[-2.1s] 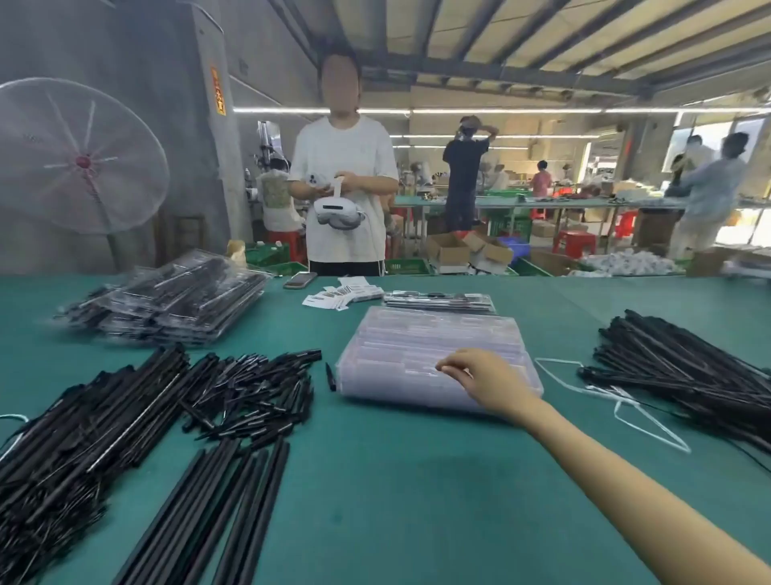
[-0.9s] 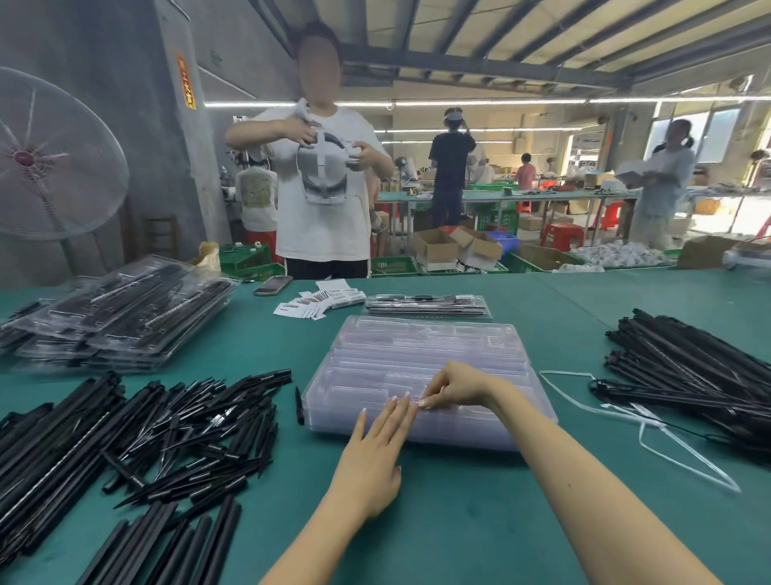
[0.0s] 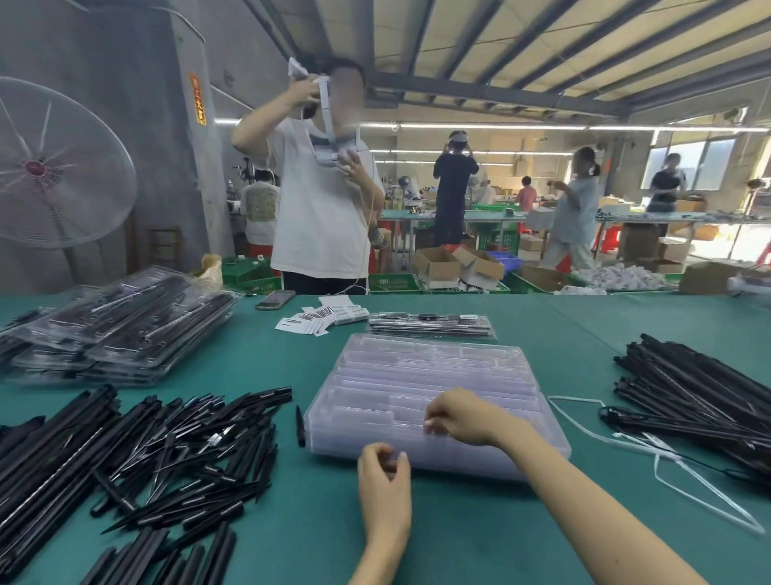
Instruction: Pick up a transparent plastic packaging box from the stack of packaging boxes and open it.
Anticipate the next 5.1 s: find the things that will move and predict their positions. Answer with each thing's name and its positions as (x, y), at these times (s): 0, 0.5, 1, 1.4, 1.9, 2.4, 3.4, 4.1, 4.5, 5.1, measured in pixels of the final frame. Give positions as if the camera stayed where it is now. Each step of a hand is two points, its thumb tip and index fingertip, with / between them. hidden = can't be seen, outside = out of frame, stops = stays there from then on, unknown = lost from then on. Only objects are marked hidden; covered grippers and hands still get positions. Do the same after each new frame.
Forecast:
left hand: (405, 458)/(400, 453) (427, 418)/(437, 428) (466, 460)/(463, 426) (460, 429)/(456, 424) (457, 425)/(455, 427) (503, 431)/(492, 428) (502, 430)/(498, 432) (484, 408)/(491, 417) (486, 417)/(491, 421) (501, 424)/(492, 430)
right hand: (429, 419)/(429, 427) (462, 454)/(456, 437) (464, 423)/(457, 411) (516, 437)/(519, 436) (511, 431)/(515, 438) (514, 431)/(515, 437) (505, 436)/(510, 444) (520, 410)/(520, 421) (531, 432)/(535, 438) (529, 439)/(529, 444)

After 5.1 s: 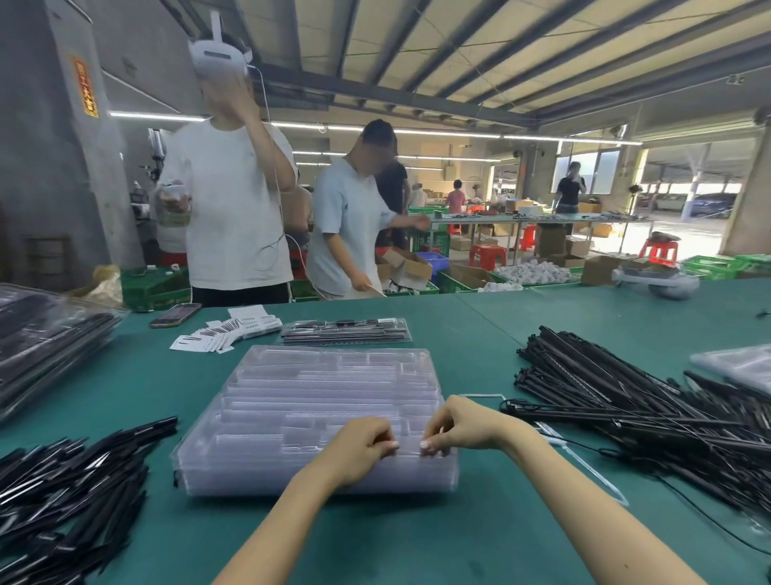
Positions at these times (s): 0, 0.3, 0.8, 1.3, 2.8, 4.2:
transparent plastic clamshell box: (325, 402) (323, 401) (322, 401) (319, 394) (314, 195) outside
left hand: (396, 434)/(388, 442) (407, 442)/(402, 430) (389, 563)/(405, 493) outside/(412, 477) (351, 452)/(339, 393) unknown
right hand: (422, 447)/(423, 452) (424, 439)/(423, 449) (423, 435)/(425, 446) (431, 362)/(414, 367) (383, 268)/(376, 268) outside

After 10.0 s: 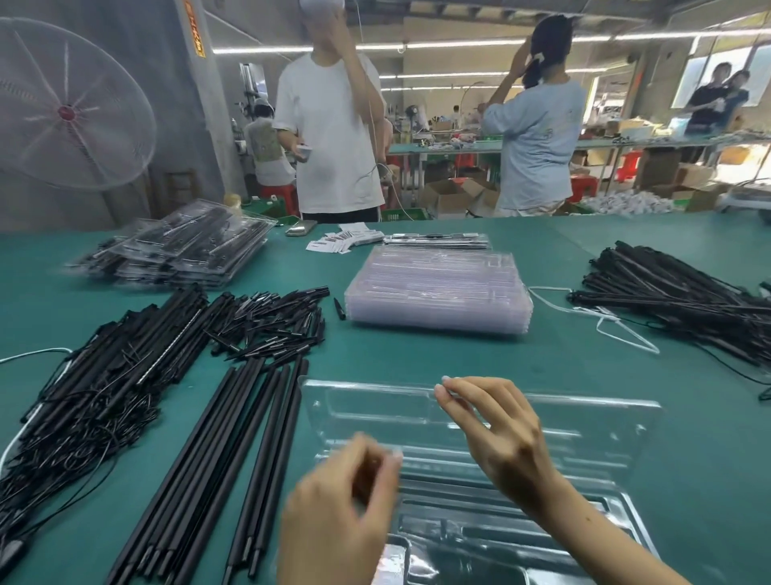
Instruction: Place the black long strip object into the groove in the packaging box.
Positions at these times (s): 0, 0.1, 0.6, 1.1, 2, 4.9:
transparent plastic clamshell box: hidden hidden (477, 492) (478, 492) (474, 493) (473, 407)

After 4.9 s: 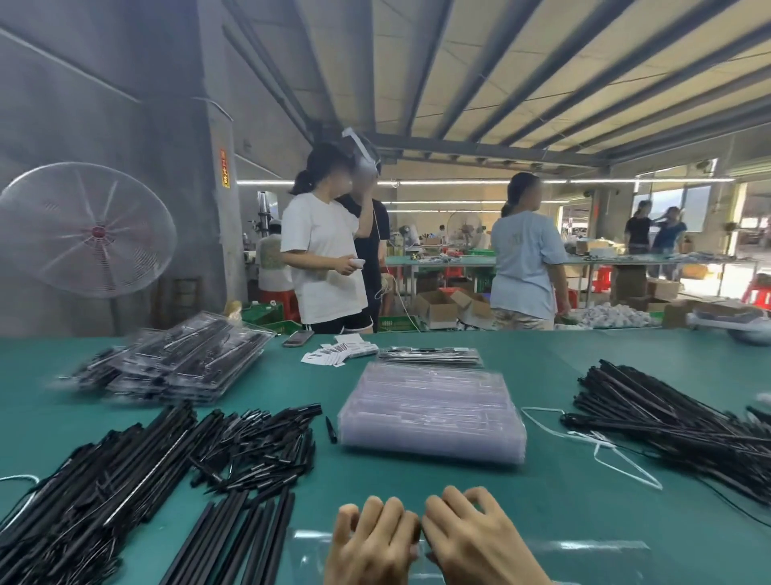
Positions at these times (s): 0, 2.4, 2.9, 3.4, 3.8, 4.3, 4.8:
transparent plastic clamshell box: (470, 567) (439, 475) (426, 484) (417, 491) (434, 556) outside outside
transparent plastic clamshell box: hidden (429, 328) (438, 367) (445, 397) stops
left hand: (393, 510)/(389, 544) (377, 435)/(376, 417) unknown
right hand: (430, 502)/(444, 532) (441, 246)/(457, 222) unknown

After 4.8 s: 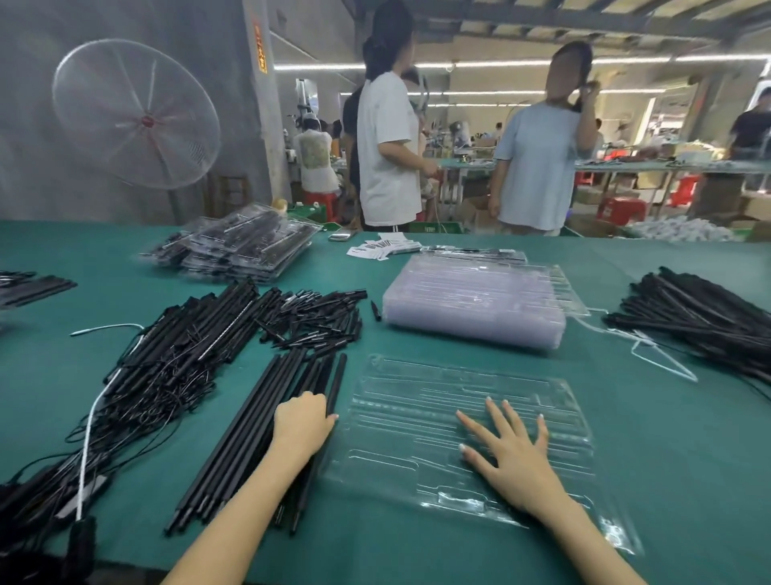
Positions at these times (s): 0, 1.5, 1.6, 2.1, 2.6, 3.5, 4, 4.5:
transparent plastic clamshell box: (470, 440) (469, 451) (469, 451) (474, 450) (460, 438) (454, 434) stops
long black rod: (301, 440) (463, 436) (465, 435) (474, 437) (464, 423) (458, 420) stops
short black tapered piece: hidden hidden hidden hidden hidden hidden (468, 343) (517, 464)
left hand: (336, 408)/(316, 405) (384, 417)/(397, 406) (384, 413)/(399, 402) (377, 421)/(384, 398) (373, 424)/(376, 396) (338, 347)/(342, 337) (465, 352)/(469, 341) (531, 498)/(531, 486)
right hand: (461, 445)/(462, 405) (547, 483)/(545, 471) (544, 451)/(545, 472) (571, 467)/(565, 486) (563, 465)/(551, 445) (565, 447)/(553, 434) stops

